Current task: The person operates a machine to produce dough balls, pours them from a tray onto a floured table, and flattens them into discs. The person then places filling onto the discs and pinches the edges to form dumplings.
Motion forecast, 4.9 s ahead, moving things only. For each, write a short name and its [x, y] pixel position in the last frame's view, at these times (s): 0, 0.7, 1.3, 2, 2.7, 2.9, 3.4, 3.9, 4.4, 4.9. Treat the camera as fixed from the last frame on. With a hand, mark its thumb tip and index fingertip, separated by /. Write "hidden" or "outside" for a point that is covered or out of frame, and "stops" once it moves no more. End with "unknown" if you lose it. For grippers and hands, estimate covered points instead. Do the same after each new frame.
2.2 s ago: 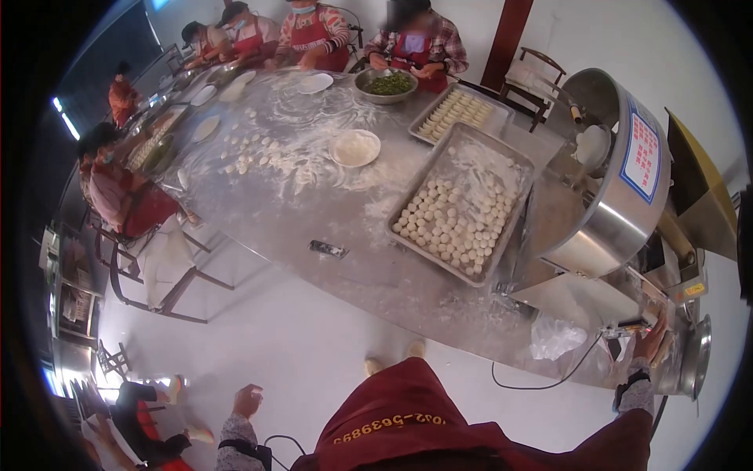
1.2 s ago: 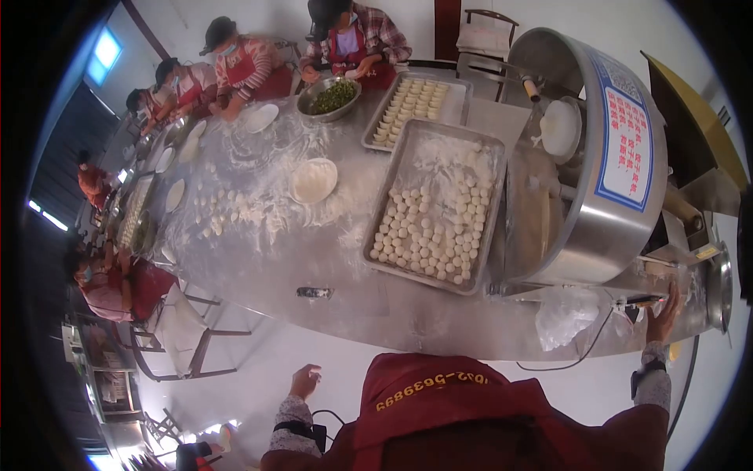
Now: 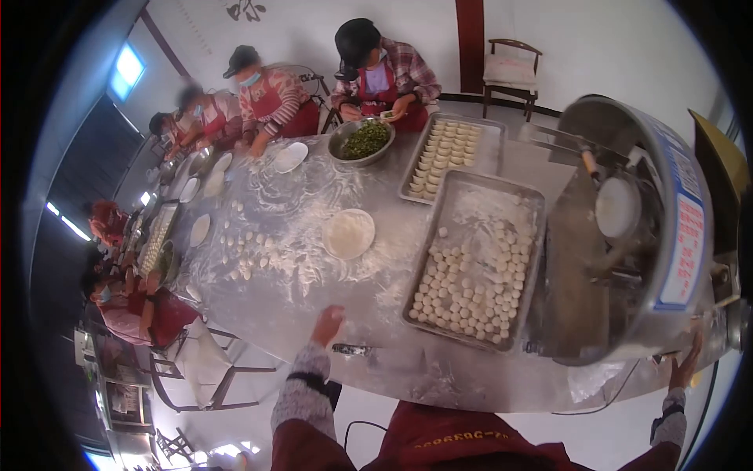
left hand: [342, 315]/[342, 308] [362, 238]/[359, 225] [474, 169]/[480, 160] [358, 335]/[359, 324] [359, 422]/[361, 415] [364, 456]/[367, 450] outside outside outside outside
right hand: [677, 358]/[700, 334] [684, 391]/[705, 375] [684, 376]/[699, 363] [673, 359]/[698, 334] [675, 356]/[698, 331] [679, 350]/[698, 328] [679, 342]/[699, 322] stops

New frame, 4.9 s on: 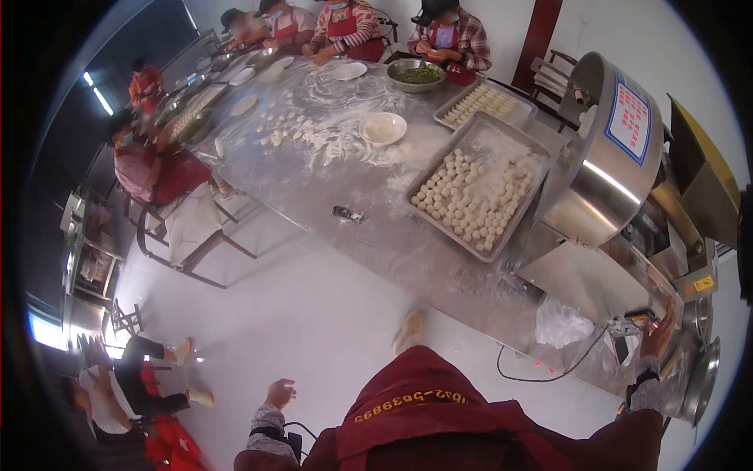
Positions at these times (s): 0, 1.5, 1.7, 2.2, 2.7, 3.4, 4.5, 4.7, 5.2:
left hand: [290, 389]/[294, 384] [308, 263]/[313, 260] [310, 260]/[314, 258] [486, 201]/[499, 196] [464, 186]/[472, 175] [388, 192]/[398, 180] [411, 121]/[417, 121] [446, 127]/[456, 122] [330, 173]/[339, 172]
right hand: [651, 320]/[672, 305] [648, 334]/[673, 310] [647, 336]/[672, 311] [648, 347]/[672, 326] [650, 361]/[667, 353] [652, 341]/[673, 325] [450, 177]/[467, 160] [511, 181]/[531, 175] [484, 194]/[499, 181]

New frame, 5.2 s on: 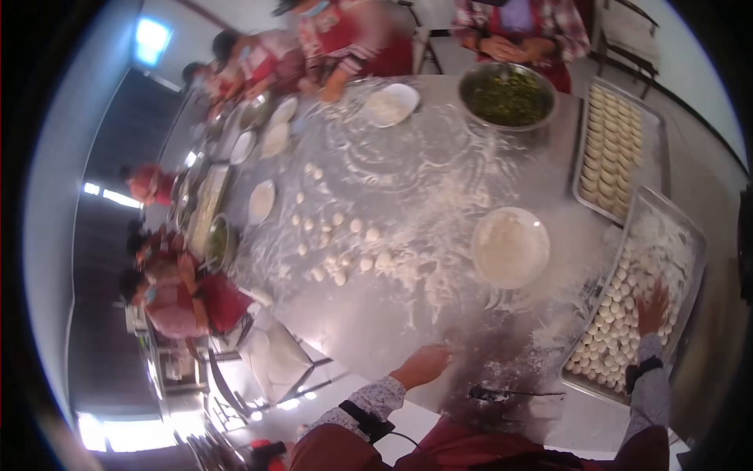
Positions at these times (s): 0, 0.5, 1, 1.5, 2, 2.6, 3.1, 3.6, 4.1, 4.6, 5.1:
small white dough ball: hidden [310, 227] [310, 227] [313, 193] [307, 184] stops
small white dough ball: hidden hidden [302, 225] [292, 204] [303, 187] stops
small white dough ball: hidden [333, 250] [333, 250] [338, 213] [312, 206] stops
small white dough ball: hidden [354, 221] [354, 221] [354, 221] [354, 221] [354, 221] [345, 221] [331, 205] [318, 191] stops
small white dough ball: hidden [371, 228] [371, 228] [371, 228] [371, 228] [371, 228] [371, 228] [332, 182] [324, 178] stops
small white dough ball: hidden hidden [374, 233] [374, 233] [374, 233] [374, 233] [374, 233] [342, 184] [327, 155] stops
small white dough ball: hidden hidden [328, 228] [328, 228] [326, 226] [311, 239] [311, 232] stops
small white dough ball: hidden hidden hidden hidden [330, 239] [330, 239] [330, 239] [330, 239] [318, 227] [313, 213] [323, 190]
left hand: [453, 360]/[463, 348] [366, 435]/[368, 423] [314, 297]/[302, 278] [318, 214]/[313, 197] [323, 234]/[327, 224] [313, 224]/[307, 209] [329, 216]/[334, 200] [337, 198]/[346, 191] [331, 237]/[338, 221] [353, 219]/[357, 200] [333, 256]/[340, 249]
right hand: [635, 297]/[653, 279] [564, 360]/[575, 334] [428, 258]/[442, 238] [405, 236]/[415, 214] stops

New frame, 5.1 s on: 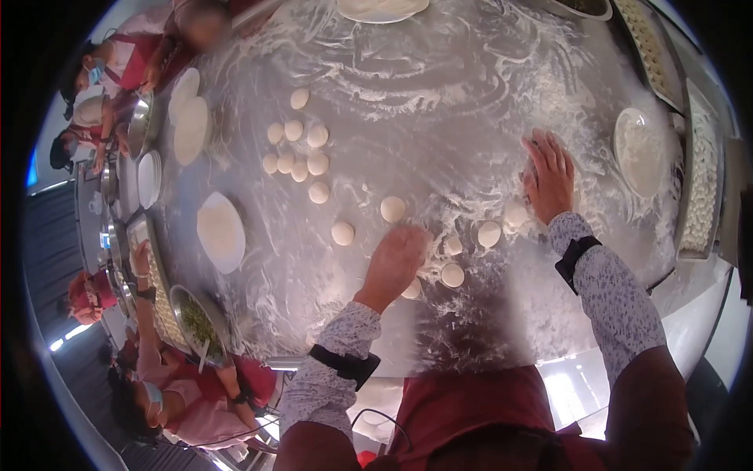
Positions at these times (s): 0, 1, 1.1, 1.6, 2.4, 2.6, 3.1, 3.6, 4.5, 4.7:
small white dough ball: [418, 253] [395, 207] [395, 207] [395, 207] [395, 207] [395, 207] hidden hidden hidden hidden
small white dough ball: [453, 245] [455, 244] [448, 237] [457, 204] [421, 187] [421, 187] hidden hidden hidden hidden
small white dough ball: [488, 233] [488, 233] [488, 233] [488, 233] [488, 233] [488, 233] [353, 82] hidden hidden hidden
left hand: [425, 254]/[431, 237] [463, 246]/[464, 225] [461, 238]/[463, 221] [495, 196]/[498, 154] [425, 222]/[421, 198] [432, 308]/[440, 278] [366, 150]/[374, 119] [331, 151]/[330, 121] [666, 129]/[672, 107] [694, 113]/[698, 98]

